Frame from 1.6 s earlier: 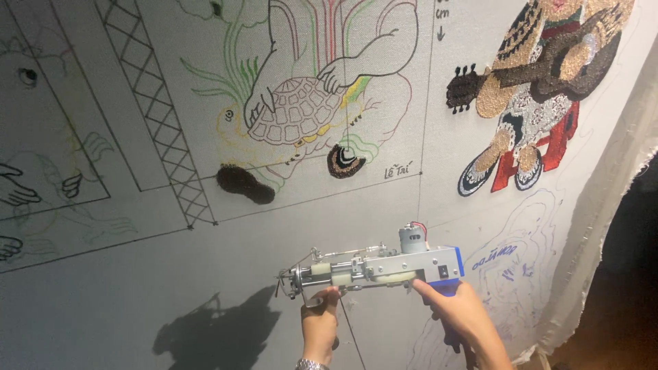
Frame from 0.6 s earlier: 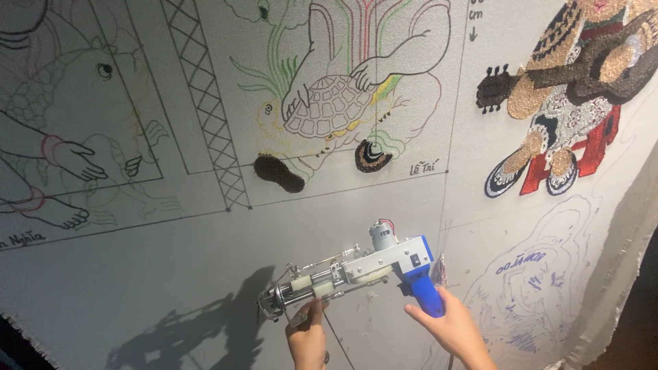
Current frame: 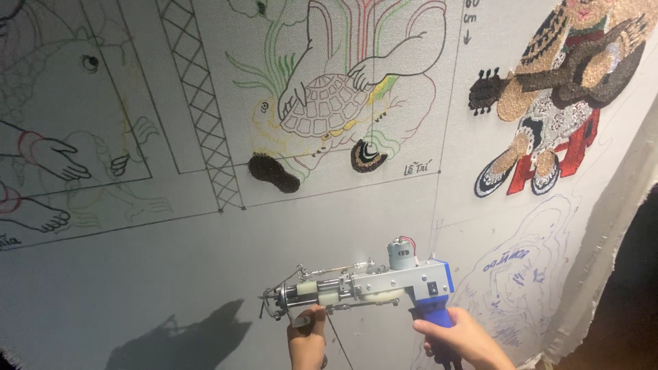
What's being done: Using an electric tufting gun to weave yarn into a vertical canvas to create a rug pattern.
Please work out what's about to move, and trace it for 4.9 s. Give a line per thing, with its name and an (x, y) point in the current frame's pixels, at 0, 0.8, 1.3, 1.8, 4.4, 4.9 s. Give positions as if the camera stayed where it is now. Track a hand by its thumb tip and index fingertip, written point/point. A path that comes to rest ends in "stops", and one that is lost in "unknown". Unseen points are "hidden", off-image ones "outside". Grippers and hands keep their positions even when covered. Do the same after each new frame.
electric tufting gun with blue handle: (370, 285) (400, 293) (393, 290) (393, 292) hidden hidden
left hand: (322, 307)/(324, 310) (339, 310)/(335, 296) (337, 303)/(338, 299) (338, 303)/(346, 311) unknown
right hand: (413, 322)/(426, 332) (458, 321)/(438, 336) (449, 317)/(434, 331) (453, 309)/(437, 328) (358, 192)/(355, 169) (365, 202)/(366, 167)

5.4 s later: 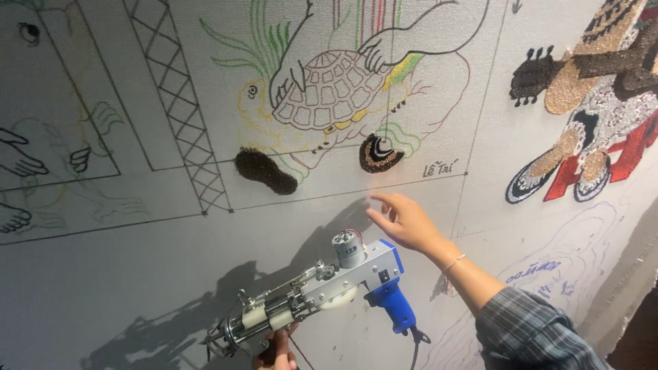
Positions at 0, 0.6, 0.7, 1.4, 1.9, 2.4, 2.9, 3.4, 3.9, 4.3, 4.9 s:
electric tufting gun with blue handle: (324, 293) (345, 296) (351, 297) (368, 291) (372, 296) (387, 289) (391, 285) (444, 258) (502, 218) (516, 207) (511, 203)
left hand: (283, 329)/(276, 317) (298, 334)/(299, 329) (301, 335)/(302, 333) (307, 336)/(313, 327) (309, 344)/(314, 329) (326, 334)/(330, 331) (336, 331)/(334, 328) (379, 283)/(368, 276) (433, 225)/(426, 225) (446, 212)/(436, 211) (445, 212)/(437, 211)
right hand: (372, 216)/(373, 191) (413, 281)/(390, 306) (415, 289)/(392, 307) (432, 290)/(410, 315) (441, 294)/(418, 323) (458, 292)/(433, 324) (464, 291)/(436, 322) (509, 285)/(473, 304) (567, 263)/(524, 275) (577, 252)/(535, 264) (573, 248)/(534, 261)

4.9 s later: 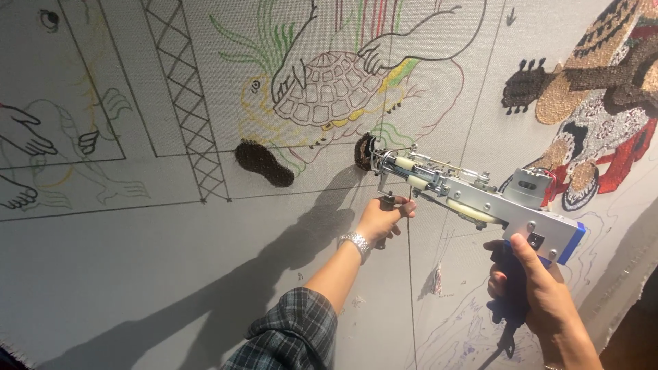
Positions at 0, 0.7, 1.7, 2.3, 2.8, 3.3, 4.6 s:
electric tufting gun with blue handle: (472, 198) (442, 192) (428, 198) (433, 198) (435, 197) (436, 195) (449, 191)
left hand: (415, 205)/(411, 206) (402, 196)/(396, 199) (393, 190)/(393, 195) (393, 184)/(397, 191) (394, 181)/(396, 193) (392, 179)/(394, 192) (395, 190)/(398, 186)
right hand: (517, 237)/(488, 250) (472, 234)/(461, 240) (442, 241)/(445, 252) (442, 243)/(443, 255) (443, 238)/(442, 251) (443, 236)/(437, 249) (473, 234)/(443, 244)

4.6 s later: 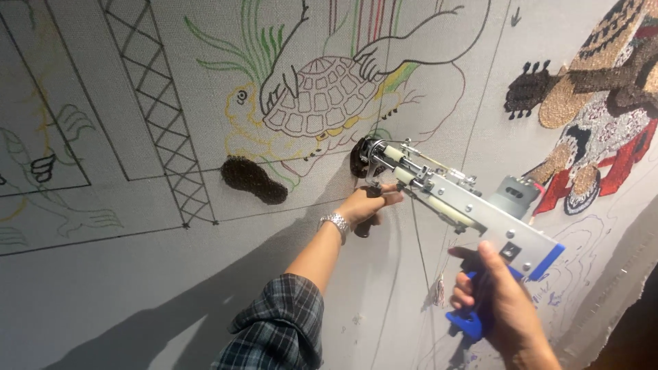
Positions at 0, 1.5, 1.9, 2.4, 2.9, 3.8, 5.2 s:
electric tufting gun with blue handle: (454, 198) (481, 217) (465, 210) (444, 206) (444, 207) (450, 199) (450, 195)
left hand: (396, 197)/(397, 193) (425, 215)/(416, 216) (413, 207)/(411, 212) (394, 198)/(393, 201) (396, 194)/(395, 203) (398, 189)/(398, 193) (393, 185)/(394, 191)
right hand: (485, 245)/(451, 255) (529, 260)/(487, 270) (505, 255)/(475, 263) (466, 249)/(455, 263) (464, 249)/(454, 263) (470, 240)/(456, 258) (478, 235)/(448, 253)

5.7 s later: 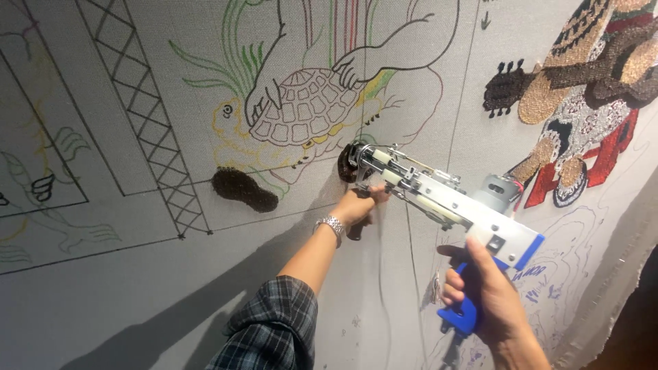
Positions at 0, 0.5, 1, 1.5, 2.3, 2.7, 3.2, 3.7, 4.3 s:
electric tufting gun with blue handle: (444, 199) (493, 216) (501, 237) (503, 245) (505, 249) (499, 251) (501, 253) (500, 257) (506, 261)
left hand: (380, 199)/(383, 192) (427, 213)/(424, 206) (432, 228)/(429, 230) (387, 221)/(371, 206) (361, 174)/(360, 174) (366, 175)/(357, 170) (363, 181)/(360, 181) (370, 181)/(359, 171) (360, 192)/(362, 180)
right hand: (476, 241)/(445, 253) (534, 270)/(489, 272) (545, 291)/(495, 293) (549, 300)/(495, 297) (550, 305)/(497, 301) (544, 305)/(494, 305) (548, 307)/(497, 305) (545, 312)/(495, 312) (554, 318)/(504, 317)

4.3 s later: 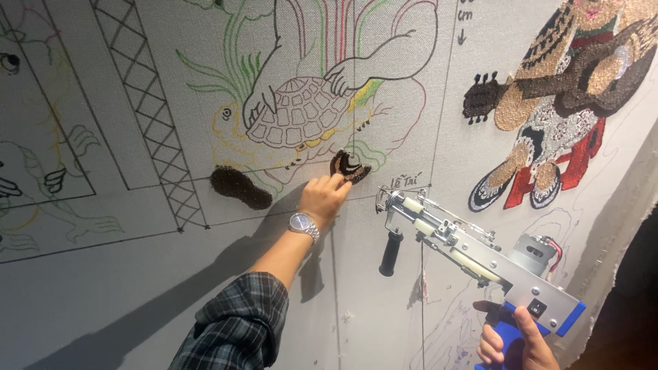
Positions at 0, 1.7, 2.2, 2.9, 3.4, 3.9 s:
electric tufting gun with blue handle: (481, 256) (415, 291) (412, 275) (253, 251) (308, 280) (359, 263)
left hand: (346, 193)/(348, 181) (351, 292)/(354, 290) (349, 300)/(363, 300) (204, 299)/(218, 294) (253, 309)/(265, 314) (302, 275)/(313, 281)

